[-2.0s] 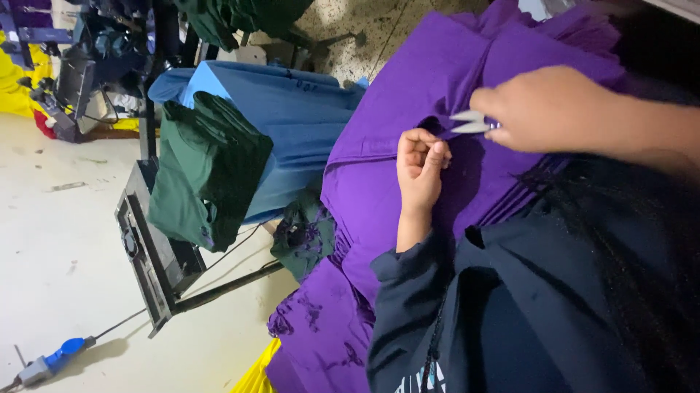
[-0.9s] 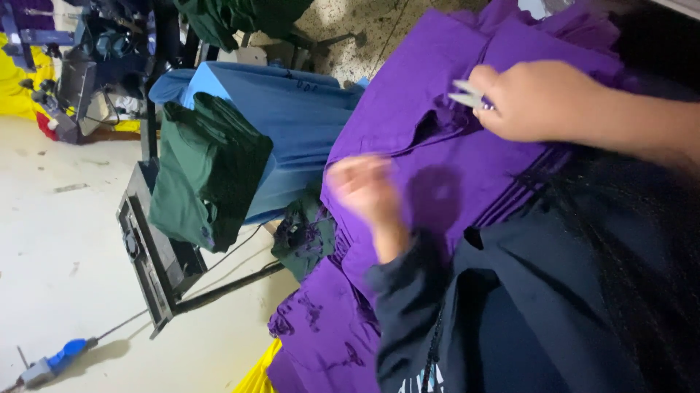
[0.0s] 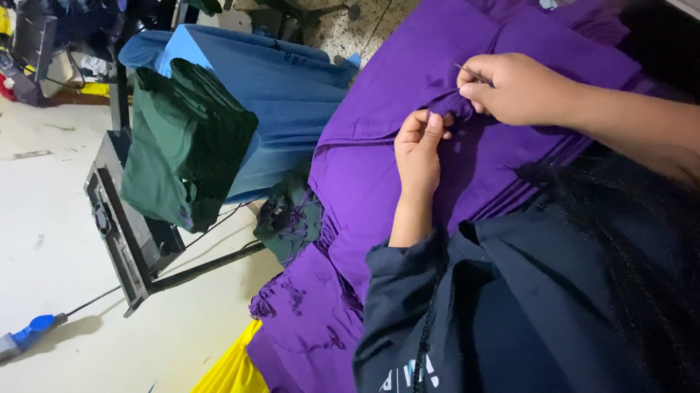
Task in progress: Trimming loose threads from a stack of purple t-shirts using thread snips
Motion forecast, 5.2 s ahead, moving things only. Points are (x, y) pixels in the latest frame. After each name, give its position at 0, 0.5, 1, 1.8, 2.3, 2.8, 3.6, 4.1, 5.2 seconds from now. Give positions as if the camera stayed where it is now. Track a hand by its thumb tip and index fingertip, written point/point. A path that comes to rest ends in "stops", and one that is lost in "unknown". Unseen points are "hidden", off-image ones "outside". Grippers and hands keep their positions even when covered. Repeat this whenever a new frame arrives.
metal thread snips: (475, 75) (466, 111) (452, 106) (485, 104) (485, 98) (469, 105) hidden hidden (428, 190)
purple t-shirt: (421, 98) (422, 98) (419, 98) (424, 101) (424, 101) (424, 101) (433, 116) (413, 145) (423, 141)
left hand: (437, 116)/(441, 119) (440, 120)/(441, 127) (457, 127)/(450, 137) (411, 152)/(411, 156) (383, 179)/(383, 188) (425, 131)/(382, 95) (334, 183)/(330, 169) (319, 259)/(310, 247) (418, 222)/(425, 208)
right hand: (465, 88)/(472, 100) (488, 125)/(495, 105) (478, 123)/(484, 113) (486, 120)/(494, 99) (472, 117)/(478, 96) (456, 119)/(478, 114) (297, 263)/(294, 252) (372, 214)/(371, 186) (423, 191)/(421, 187)

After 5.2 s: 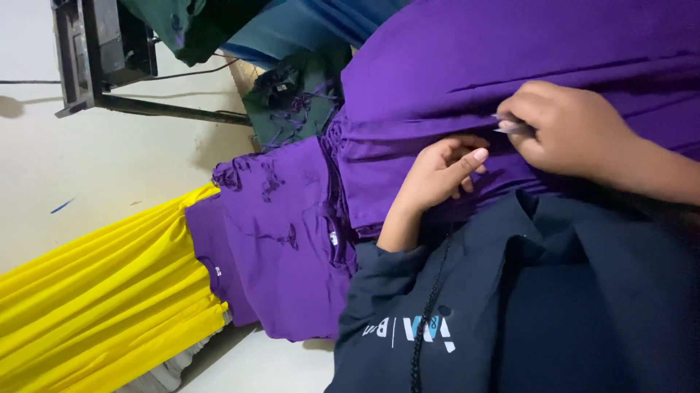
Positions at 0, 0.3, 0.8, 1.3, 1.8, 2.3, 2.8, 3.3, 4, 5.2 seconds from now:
metal thread snips: (512, 127) (521, 171) (508, 188) (483, 167) (468, 141) (447, 151) (430, 153) (413, 155) (417, 148) (414, 141)
purple t-shirt: (514, 76) (520, 78) (509, 83) (499, 92) (505, 85) (508, 82) (506, 84) (506, 85) (501, 81) (495, 80)
left hand: (483, 154)/(488, 146) (427, 130)/(455, 151) (414, 98)/(401, 125) (349, 173)/(361, 150) (439, 157)/(434, 183) (436, 162)/(437, 171) (442, 167)/(440, 157) (432, 180)/(429, 156) (398, 156)/(401, 156) (419, 153)/(421, 155)
right hand: (508, 125)/(505, 120) (530, 168)/(519, 160) (537, 178)/(521, 182) (498, 166)/(478, 166) (467, 157)/(472, 140) (451, 157)/(450, 144) (434, 159)/(439, 151) (414, 161)/(418, 151) (419, 153)/(426, 151) (418, 145)/(423, 142)

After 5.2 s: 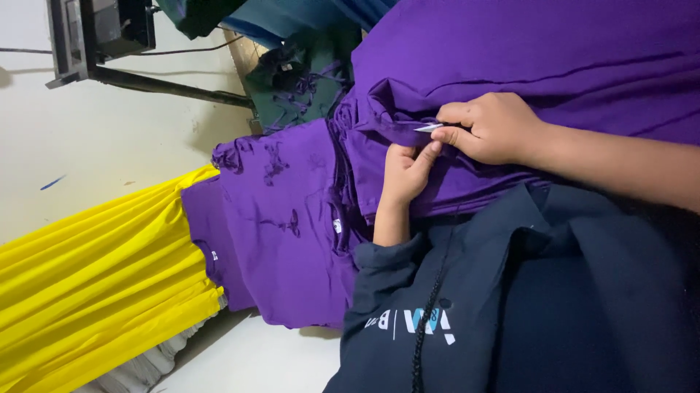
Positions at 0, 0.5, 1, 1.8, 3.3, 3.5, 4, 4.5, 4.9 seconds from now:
left hand: (438, 139)/(440, 142) (432, 138)/(434, 145) (441, 141)/(441, 130) (456, 140)/(451, 143) (414, 127)/(426, 142) (416, 126)/(426, 138) (420, 129)/(429, 138) stops
right hand: (438, 131)/(442, 128) (435, 130)/(443, 125) (432, 130)/(442, 125) (434, 126)/(438, 119) (433, 131)/(436, 114) (432, 135)/(443, 120) stops

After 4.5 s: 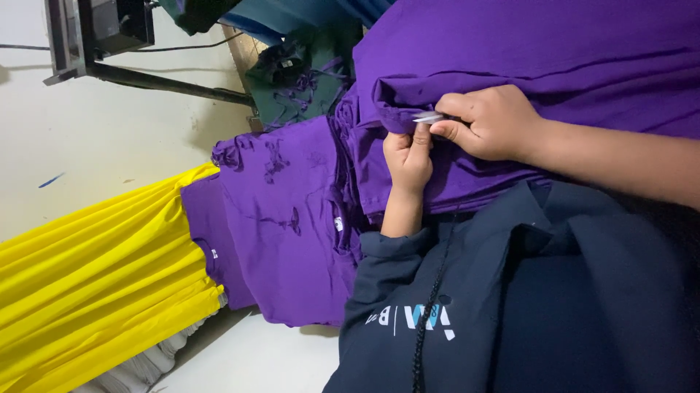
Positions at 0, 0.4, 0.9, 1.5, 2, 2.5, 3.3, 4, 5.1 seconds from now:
metal thread snips: (433, 117) (432, 118) (435, 115) (435, 113) (437, 112) (438, 110) (433, 114) (433, 111) (447, 110)
left hand: (419, 125)/(427, 129) (422, 123)/(428, 130) (422, 119)/(430, 115) (422, 120)/(428, 128) (422, 118)/(427, 128) (413, 121)/(418, 126) (434, 127)/(438, 129) (446, 136)/(449, 131) (429, 134)/(425, 124)
right hand: (434, 127)/(444, 119) (435, 127)/(445, 118) (434, 127)/(444, 113) (435, 125)/(443, 112) (435, 123)/(443, 110) (436, 119)/(443, 110) (431, 124)/(442, 114) (433, 117)/(441, 111) (445, 122)/(455, 110)

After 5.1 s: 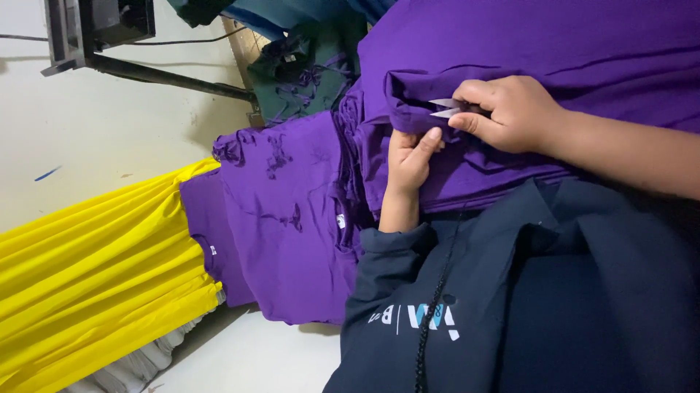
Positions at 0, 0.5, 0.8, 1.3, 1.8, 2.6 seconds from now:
metal thread snips: (455, 107) (450, 114) (443, 119) (443, 119) (449, 105) (450, 112)
left hand: (436, 131)/(431, 121) (412, 128)/(404, 119) (421, 129)/(414, 117) (428, 129)/(420, 120) (427, 128)/(421, 115) (424, 125)/(415, 117)
right hand: (453, 119)/(463, 107) (447, 124)/(457, 112) (439, 130)/(449, 117) (443, 122)/(453, 122) (452, 113)/(456, 109) (446, 120)/(454, 114)

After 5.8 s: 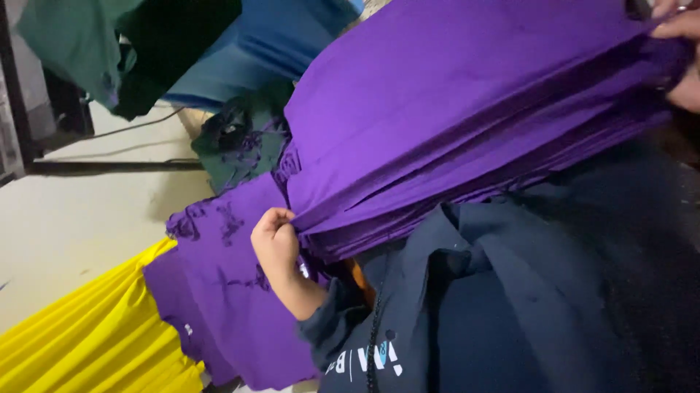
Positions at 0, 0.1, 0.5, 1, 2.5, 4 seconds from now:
metal thread snips: hidden hidden (663, 17) (644, 6) (598, 54) (586, 61)
purple t-shirt: (459, 87) (460, 85) (455, 78) (453, 69) (440, 62) (437, 59)
left hand: (288, 235)/(296, 220) (293, 230)/(301, 216) (404, 170)/(396, 125) (573, 58)/(569, 69) (547, 62)/(559, 76) (544, 63)/(563, 78)

